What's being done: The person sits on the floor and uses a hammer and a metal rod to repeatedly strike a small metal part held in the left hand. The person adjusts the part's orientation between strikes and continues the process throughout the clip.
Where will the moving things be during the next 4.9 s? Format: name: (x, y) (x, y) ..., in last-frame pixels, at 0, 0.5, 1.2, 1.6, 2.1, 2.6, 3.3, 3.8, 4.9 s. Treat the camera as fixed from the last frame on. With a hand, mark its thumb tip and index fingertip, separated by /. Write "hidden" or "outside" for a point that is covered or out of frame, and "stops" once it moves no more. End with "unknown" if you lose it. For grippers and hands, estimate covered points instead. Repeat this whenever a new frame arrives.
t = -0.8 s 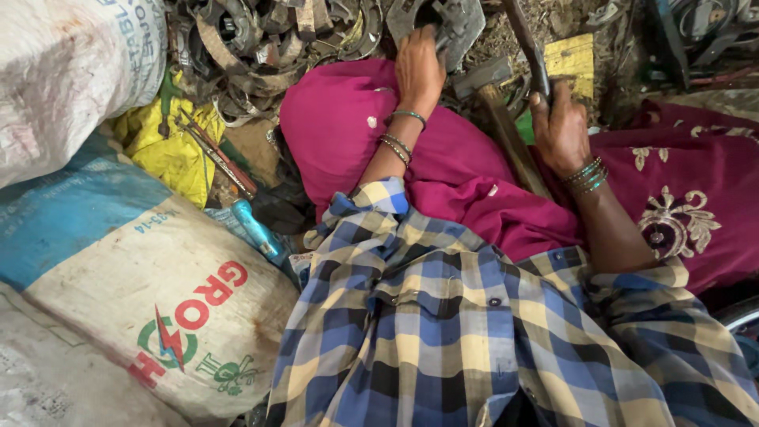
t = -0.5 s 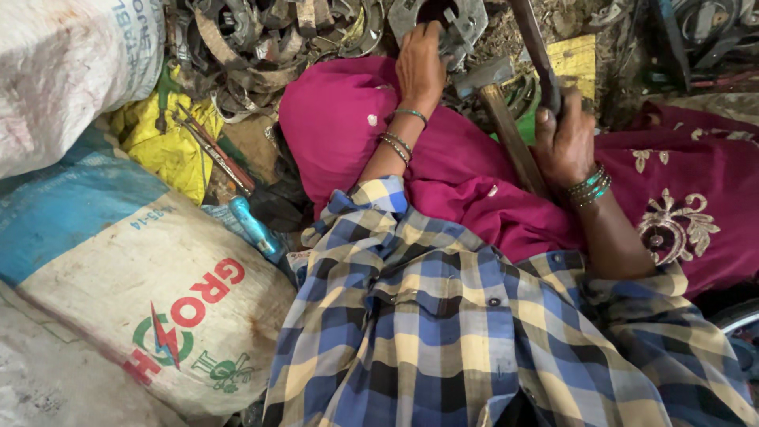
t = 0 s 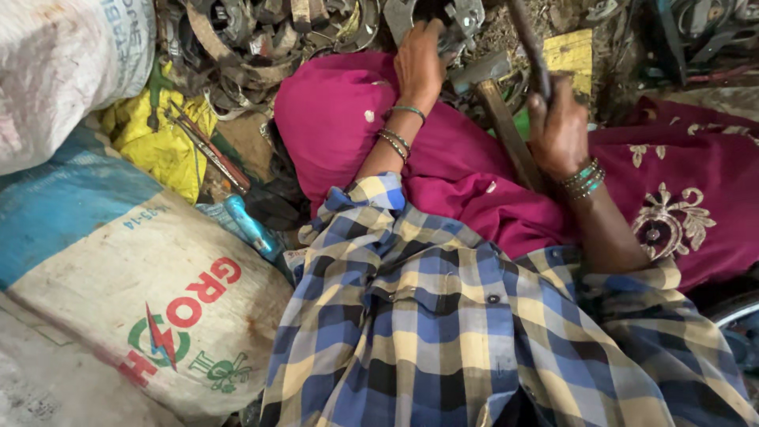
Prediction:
hammer with dark metal rod handle: (531, 47) (561, 51) (527, 47) (519, 49) (528, 49) (499, 59) (579, 53) (565, 46) (533, 55)
left hand: (443, 55)/(439, 26) (450, 54)/(438, 30) (447, 18)/(446, 15) (454, 24)/(440, 22) (445, 50)/(433, 22) (452, 55)/(440, 35) (446, 57)/(437, 36) (454, 51)/(440, 29) (433, 37)/(436, 1)
right hand: (534, 96)/(546, 96) (547, 91)/(558, 93) (533, 92)/(546, 91) (529, 94)/(543, 92) (535, 95)/(548, 97) (526, 99)/(539, 100) (567, 94)/(572, 91) (557, 81)/(564, 86) (540, 100)/(547, 103)

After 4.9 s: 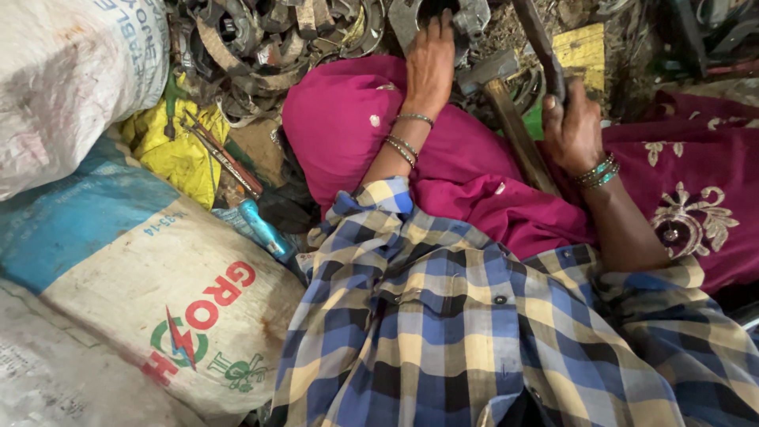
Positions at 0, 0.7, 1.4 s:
hammer with dark metal rod handle: (543, 50) (516, 55) (558, 59)
left hand: (440, 36)/outside (442, 40)/(444, 17) (436, 46)/(441, 32)
right hand: (552, 96)/(559, 98) (535, 100)/(548, 98) (556, 103)/(569, 103)

